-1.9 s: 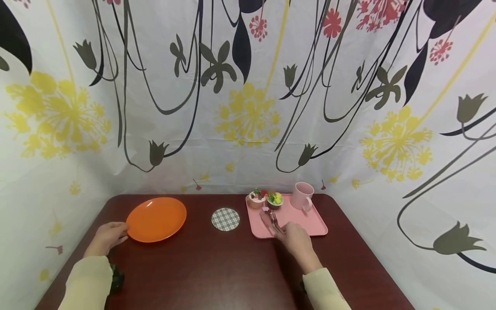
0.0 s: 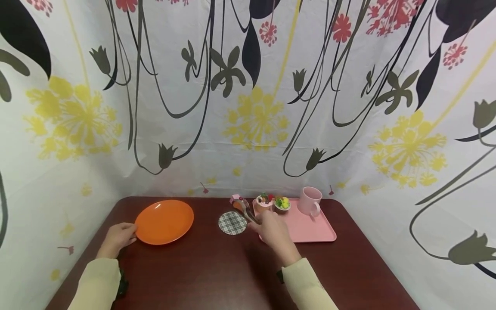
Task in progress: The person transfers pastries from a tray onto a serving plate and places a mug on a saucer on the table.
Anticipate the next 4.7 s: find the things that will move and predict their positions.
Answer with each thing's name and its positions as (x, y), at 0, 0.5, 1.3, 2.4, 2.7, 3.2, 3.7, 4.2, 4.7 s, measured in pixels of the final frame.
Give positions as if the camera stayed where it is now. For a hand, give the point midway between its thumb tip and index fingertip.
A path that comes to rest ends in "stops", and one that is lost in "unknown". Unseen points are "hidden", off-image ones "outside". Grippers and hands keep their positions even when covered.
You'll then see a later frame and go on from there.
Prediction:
metal serving tongs: (249, 214) (232, 214) (203, 213) (186, 214) (187, 215) (187, 215) (192, 215) (208, 217) (225, 221)
pink cake slice: (236, 200) (220, 200) (190, 204) (174, 207) (174, 206) (177, 208) stops
right hand: (256, 228) (240, 225) (211, 222) (196, 223) (196, 222) (196, 224) (199, 224) (215, 225) (233, 227)

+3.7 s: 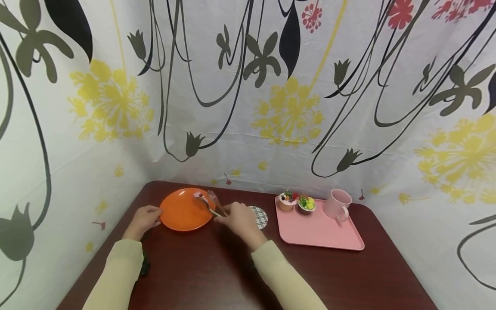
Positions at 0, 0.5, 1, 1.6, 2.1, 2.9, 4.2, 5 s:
metal serving tongs: (215, 208) (231, 212) (248, 217) (266, 220) (278, 224) (297, 227) (296, 215) (294, 210)
right hand: (222, 217) (238, 221) (256, 224) (272, 229) (286, 238) (306, 241) (305, 228) (302, 221)

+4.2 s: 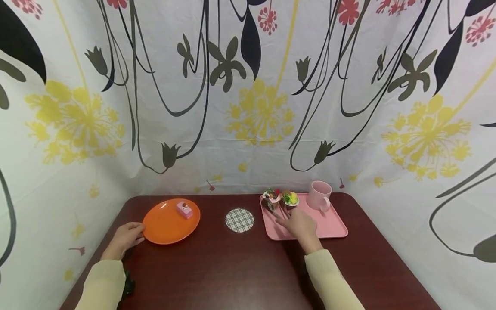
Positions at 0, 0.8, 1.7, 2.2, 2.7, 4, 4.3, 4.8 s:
metal serving tongs: (278, 212) (276, 207) (275, 206) (275, 204) (275, 204) (274, 203) (270, 204) (262, 203)
cream cupcake with berries: (271, 198) (271, 198) (272, 196) (270, 194) (270, 194) (267, 192) (264, 192) (254, 191)
right hand: (288, 223) (285, 217) (283, 214) (285, 214) (286, 215) (282, 215) (278, 215) (271, 210)

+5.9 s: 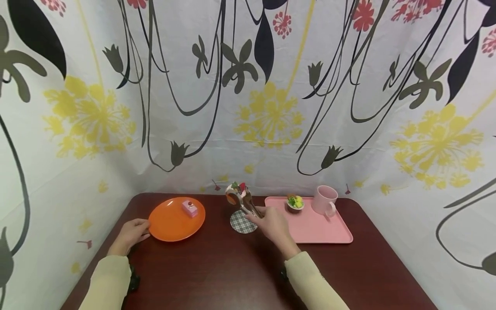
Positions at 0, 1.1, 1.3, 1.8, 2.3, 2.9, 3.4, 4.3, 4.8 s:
metal serving tongs: (246, 205) (217, 205) (211, 206) (196, 205) (188, 209) (178, 213) (176, 213) (178, 215) (185, 215)
cream cupcake with berries: (237, 191) (208, 191) (202, 191) (187, 192) (179, 198) (169, 203) (168, 203) (168, 205) (169, 207)
right hand: (252, 212) (224, 211) (218, 211) (204, 211) (196, 215) (189, 225) (187, 225) (190, 227) (194, 226)

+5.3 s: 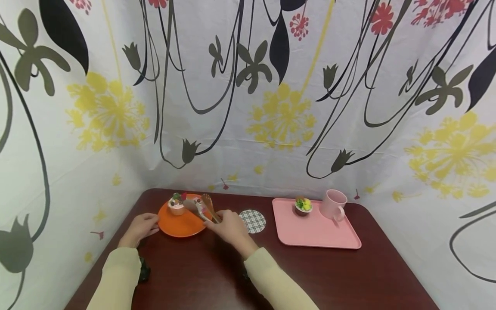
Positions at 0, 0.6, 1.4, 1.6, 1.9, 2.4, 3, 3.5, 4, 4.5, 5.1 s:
metal serving tongs: (205, 212) (226, 215) (259, 214) (270, 213) (286, 213) (308, 216) (322, 222) (320, 222) (314, 219) (313, 217) (309, 216)
right hand: (214, 220) (234, 224) (265, 224) (277, 225) (292, 221) (315, 230) (329, 237) (330, 239) (323, 233) (322, 227) (318, 228)

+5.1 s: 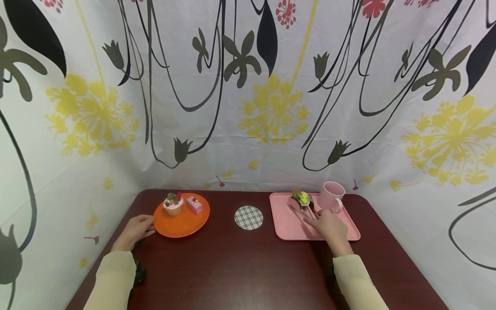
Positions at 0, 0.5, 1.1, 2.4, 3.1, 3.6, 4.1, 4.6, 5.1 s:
metal serving tongs: (306, 211) (305, 210) (305, 210) (300, 209) (288, 205) (279, 204) (268, 203) (257, 204) (244, 210)
yellow and green topped cupcake: (301, 199) (301, 199) (301, 199) (293, 196) (282, 193) (272, 192) (261, 190) (248, 191) (235, 197)
right hand: (315, 223) (314, 222) (313, 222) (310, 222) (296, 217) (286, 216) (275, 214) (262, 213) (251, 216)

